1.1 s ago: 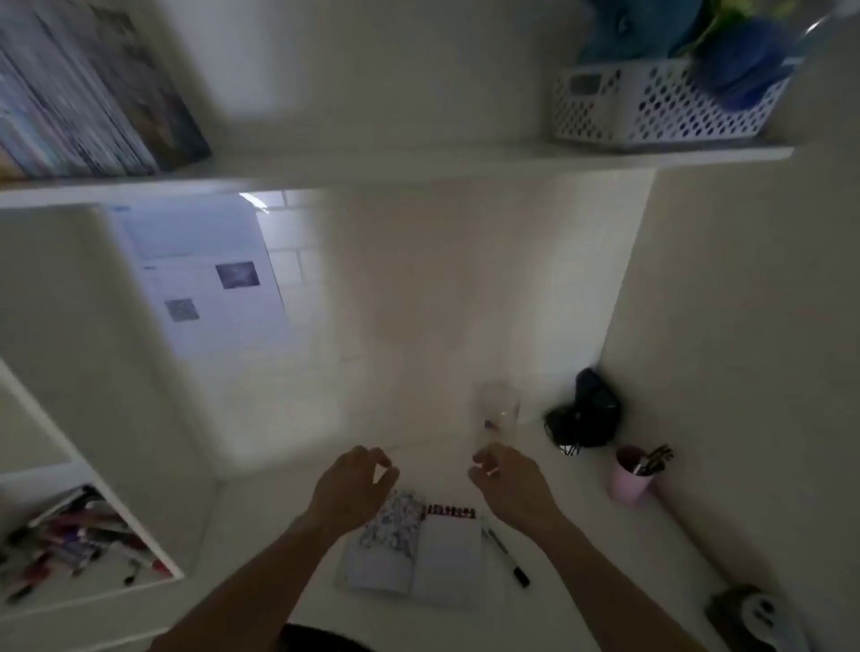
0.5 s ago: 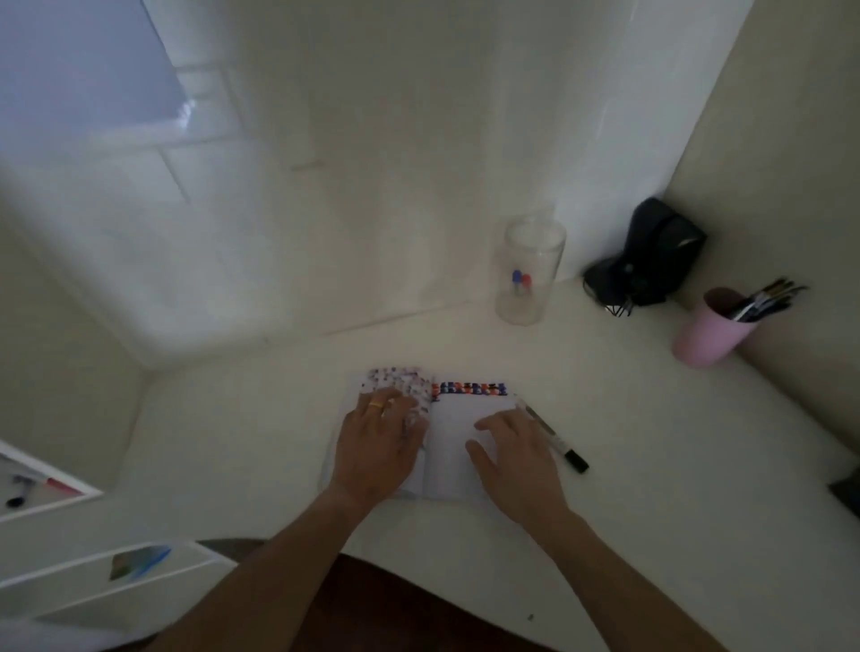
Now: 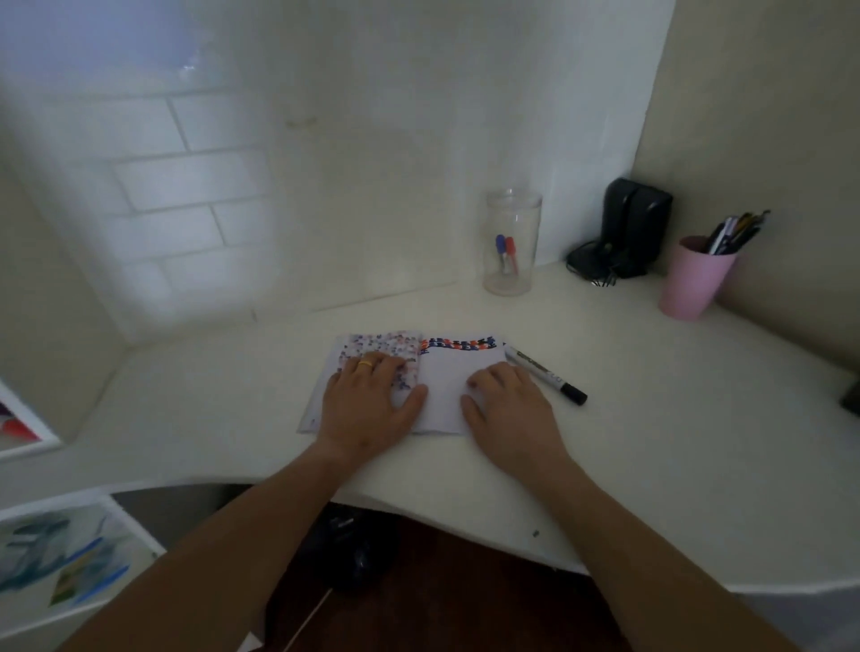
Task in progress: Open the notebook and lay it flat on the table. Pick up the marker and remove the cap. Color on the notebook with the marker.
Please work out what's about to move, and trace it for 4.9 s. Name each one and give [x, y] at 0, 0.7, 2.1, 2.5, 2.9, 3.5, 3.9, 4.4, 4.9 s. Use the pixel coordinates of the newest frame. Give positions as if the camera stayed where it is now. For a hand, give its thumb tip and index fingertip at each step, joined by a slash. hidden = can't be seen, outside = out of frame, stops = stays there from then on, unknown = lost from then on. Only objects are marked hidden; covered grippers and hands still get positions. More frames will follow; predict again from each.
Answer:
black whiteboard marker with white barrel: [547, 376] [547, 376] [443, 324] [454, 319] [458, 312] [494, 300] [468, 325] [477, 331] [470, 335]
black marker cap: [574, 394] [574, 394] [417, 352] [407, 328] [416, 326] [383, 300] [403, 318] [412, 343] [411, 345]
left hand: [422, 389]/[400, 371] [428, 399]/[396, 374] [415, 329]/[411, 333] [417, 326]/[412, 325] [414, 321]/[409, 336] [377, 289]/[367, 318] [397, 315]/[403, 336] [410, 343]/[419, 338] [410, 347]/[418, 338]
right hand: [470, 397]/[479, 392] [464, 392]/[477, 391] [431, 310]/[436, 318] [428, 316]/[425, 323] [436, 309]/[430, 322] [474, 288]/[464, 297] [440, 332]/[434, 333] [440, 346]/[438, 343] [436, 351]/[434, 351]

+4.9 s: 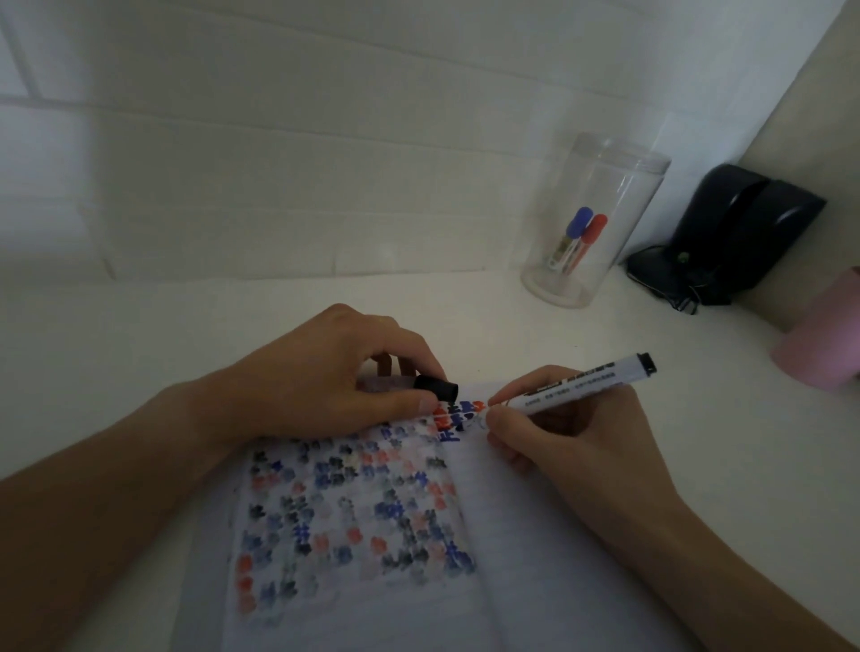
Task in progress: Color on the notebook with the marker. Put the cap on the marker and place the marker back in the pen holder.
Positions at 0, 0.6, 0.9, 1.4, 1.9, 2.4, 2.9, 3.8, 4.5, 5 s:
black whiteboard marker with white barrel: [562, 391] [568, 392] [564, 393] [571, 393] [604, 378] [593, 362] [579, 362] [576, 375] [553, 374] [516, 417]
black marker cap: [437, 389] [436, 390] [436, 390] [437, 390] [438, 386] [432, 380] [431, 352] [461, 360] [459, 357] [554, 337]
left hand: [438, 398]/[453, 377] [439, 398]/[455, 380] [439, 399]/[454, 379] [439, 398]/[452, 377] [440, 392]/[451, 379] [432, 386]/[438, 378] [434, 364]/[443, 344] [469, 363]/[470, 351] [479, 355]/[471, 358] [464, 361]/[486, 338]
right hand: [492, 414]/[493, 417] [498, 417]/[501, 418] [493, 414]/[496, 415] [495, 417]/[502, 419] [526, 384]/[536, 378] [556, 367]/[544, 366] [560, 361]/[539, 349] [584, 397]/[536, 359] [614, 354]/[559, 364] [539, 381]/[549, 314]

